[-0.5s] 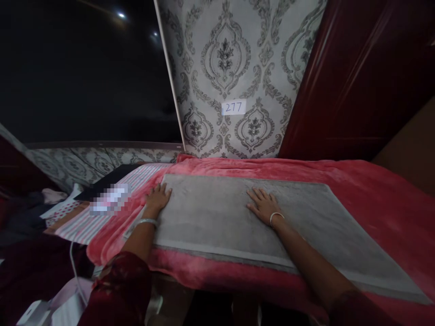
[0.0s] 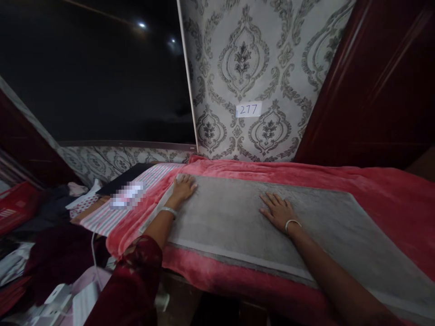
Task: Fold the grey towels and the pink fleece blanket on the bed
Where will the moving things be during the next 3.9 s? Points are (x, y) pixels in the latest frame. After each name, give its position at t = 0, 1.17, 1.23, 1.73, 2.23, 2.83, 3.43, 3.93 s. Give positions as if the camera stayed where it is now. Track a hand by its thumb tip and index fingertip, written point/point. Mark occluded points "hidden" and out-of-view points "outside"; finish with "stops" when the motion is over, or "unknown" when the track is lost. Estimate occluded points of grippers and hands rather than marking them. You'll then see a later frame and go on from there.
left hand: (194, 185)/(192, 179) (164, 200)/(162, 203) (164, 201)/(161, 204) (166, 201)/(163, 204) (164, 202)/(162, 203) (226, 228)/(229, 213) (224, 226)/(227, 210) (228, 222)/(227, 210)
right hand: (260, 209)/(260, 197) (260, 209)/(260, 197) (260, 209)/(260, 197) (260, 208)/(260, 196) (260, 232)/(259, 214) (279, 266)/(270, 245) (364, 244)/(359, 234) (352, 237)/(352, 223)

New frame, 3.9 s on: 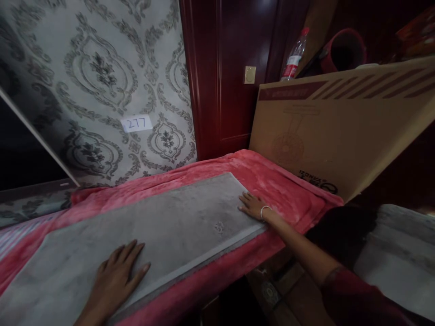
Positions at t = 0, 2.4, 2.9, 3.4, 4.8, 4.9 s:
left hand: (144, 259)/(144, 245) outside/(32, 319) (68, 312)/(73, 285) unknown

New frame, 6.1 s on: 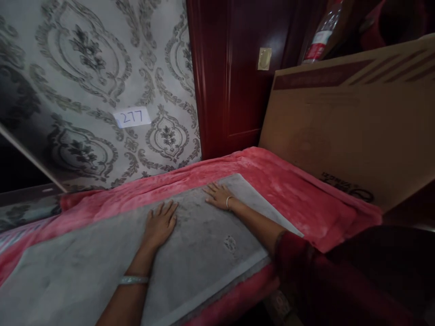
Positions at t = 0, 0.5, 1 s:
left hand: (174, 216)/(177, 204) (174, 212)/(176, 201) (190, 290)/(191, 254)
right hand: (202, 202)/(200, 191) (239, 196)/(242, 185) (249, 213)/(250, 199)

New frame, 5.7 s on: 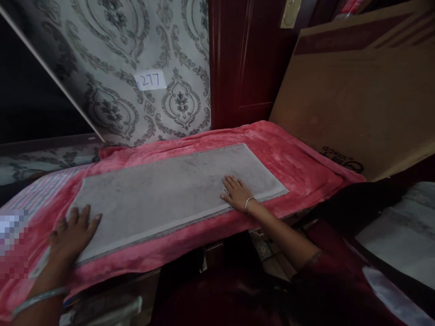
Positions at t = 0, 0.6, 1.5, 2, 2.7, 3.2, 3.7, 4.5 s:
left hand: (94, 214)/(88, 207) (95, 218)/(85, 211) (172, 228)/(167, 208) (168, 251)/(162, 228) (97, 249)/(99, 241) (117, 217)/(115, 202) (104, 230)/(96, 225) (156, 211)/(155, 198)
right hand: (220, 195)/(221, 179) (196, 217)/(189, 200) (187, 241)/(175, 220) (165, 206)/(159, 193) (133, 231)/(124, 218) (134, 219)/(129, 206) (138, 248)/(122, 240) (221, 185)/(219, 171)

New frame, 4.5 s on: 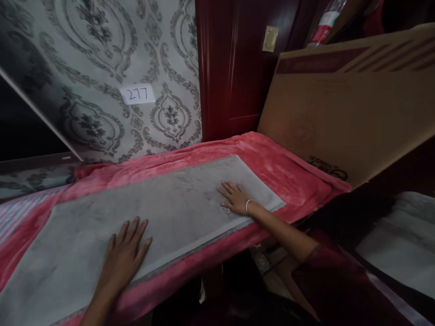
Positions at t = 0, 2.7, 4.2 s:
grey towel: (167, 213) (186, 219) (202, 205)
left hand: (146, 239)/(146, 223) (75, 227)/(70, 234) (184, 246)/(193, 231)

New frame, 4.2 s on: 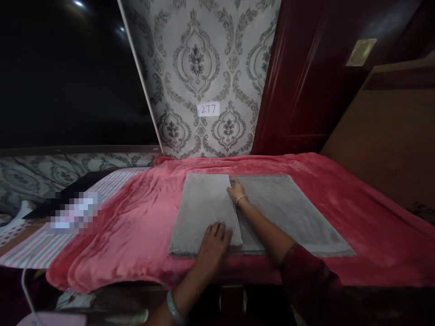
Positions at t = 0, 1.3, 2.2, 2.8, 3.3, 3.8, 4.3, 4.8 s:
left hand: (222, 241)/(231, 231) (205, 233)/(202, 215) (237, 241)/(234, 241) (233, 237)/(235, 239) (237, 234)/(239, 228) (221, 232)/(219, 210) (231, 261)/(237, 227) (208, 246)/(212, 223)
right hand: (228, 188)/(230, 180) (209, 206)/(208, 192) (227, 183)/(228, 181) (227, 184)/(229, 185) (229, 182)/(231, 173) (210, 191)/(211, 181) (200, 191)/(197, 183) (191, 211)/(181, 201)

